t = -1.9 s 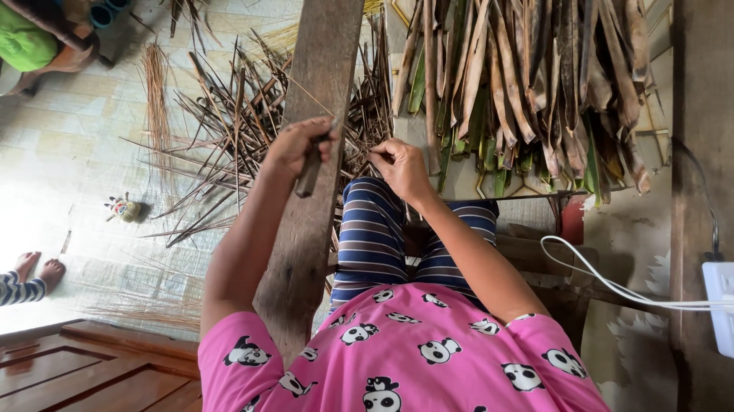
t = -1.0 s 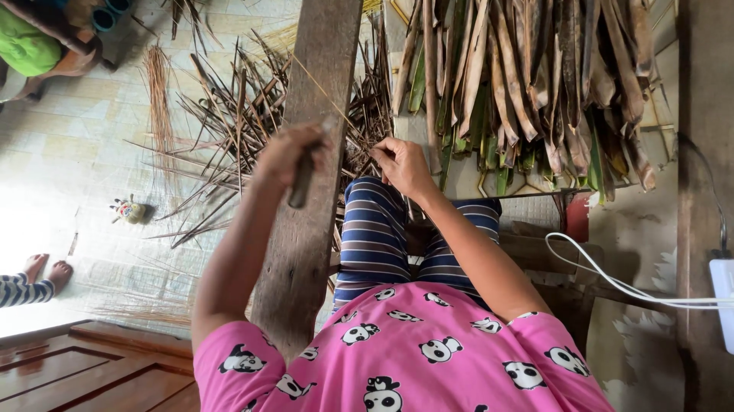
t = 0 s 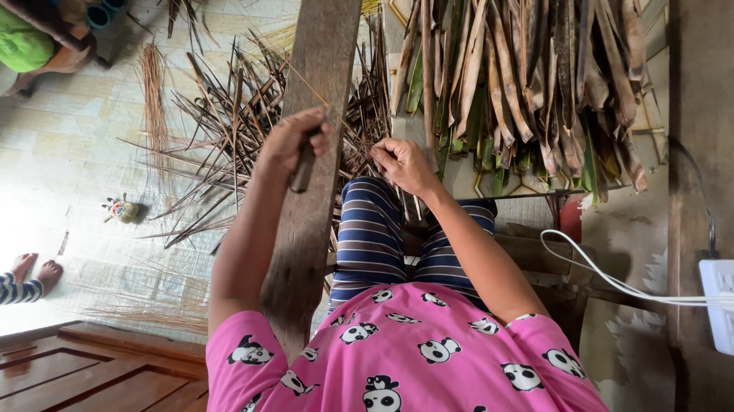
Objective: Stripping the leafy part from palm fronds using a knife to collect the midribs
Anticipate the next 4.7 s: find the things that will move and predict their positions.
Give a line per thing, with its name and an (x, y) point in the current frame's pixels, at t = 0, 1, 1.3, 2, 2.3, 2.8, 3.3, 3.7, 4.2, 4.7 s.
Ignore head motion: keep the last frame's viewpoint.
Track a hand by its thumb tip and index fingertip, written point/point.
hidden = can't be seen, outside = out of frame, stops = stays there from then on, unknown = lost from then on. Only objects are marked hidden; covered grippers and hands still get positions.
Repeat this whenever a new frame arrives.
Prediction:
small knife with dark wooden handle: (310, 151) (337, 170) (298, 136) (351, 190) (341, 181) (261, 123) (342, 184) (300, 150) (334, 180) (313, 154)
left hand: (320, 115)/(326, 110) (348, 143)/(351, 138) (302, 106)/(305, 99) (361, 160)/(364, 151) (354, 152)/(358, 146) (261, 92)/(266, 86) (356, 158)/(361, 147) (307, 116)/(312, 112) (344, 151)/(350, 144) (326, 123)/(331, 117)

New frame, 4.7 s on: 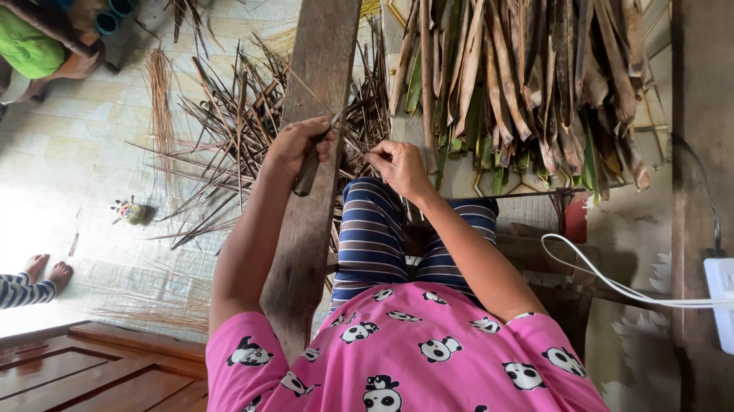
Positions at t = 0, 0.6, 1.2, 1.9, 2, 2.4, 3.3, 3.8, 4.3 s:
small knife with dark wooden handle: (314, 156) (289, 151) (327, 177) (312, 175) (325, 186) (332, 189) stops
thin tan palm midrib: (329, 111) (328, 117) (327, 122) (334, 97) (337, 91) (322, 114) (313, 125) stops
left hand: (327, 124)/(332, 119) (294, 116)/(301, 114) (340, 146)/(345, 141) (310, 140)/(322, 141) (324, 152)/(334, 150) (335, 159)/(342, 151) stops
right hand: (368, 157)/(367, 158) (364, 156)/(367, 152) (365, 159)/(365, 154) (371, 152)/(369, 153) (370, 151)/(368, 154) (354, 157)/(353, 157) (344, 157)/(342, 158) stops

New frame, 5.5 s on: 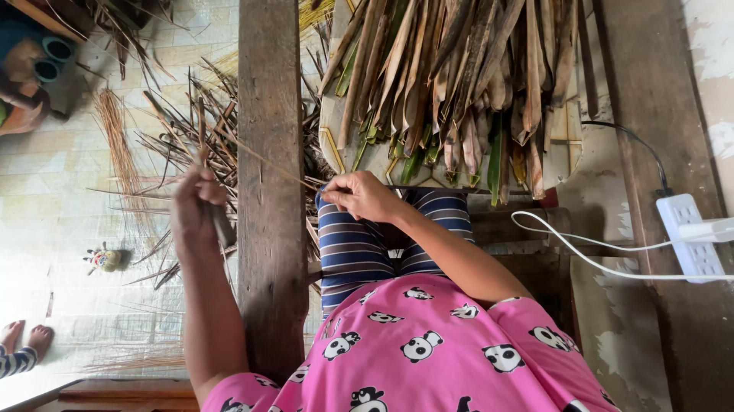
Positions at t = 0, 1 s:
small knife with dark wooden handle: (214, 206) (282, 222)
left hand: (201, 164)/(209, 164) (290, 191)/(294, 189)
right hand: (325, 197)/(324, 202) (307, 196)/(311, 200)

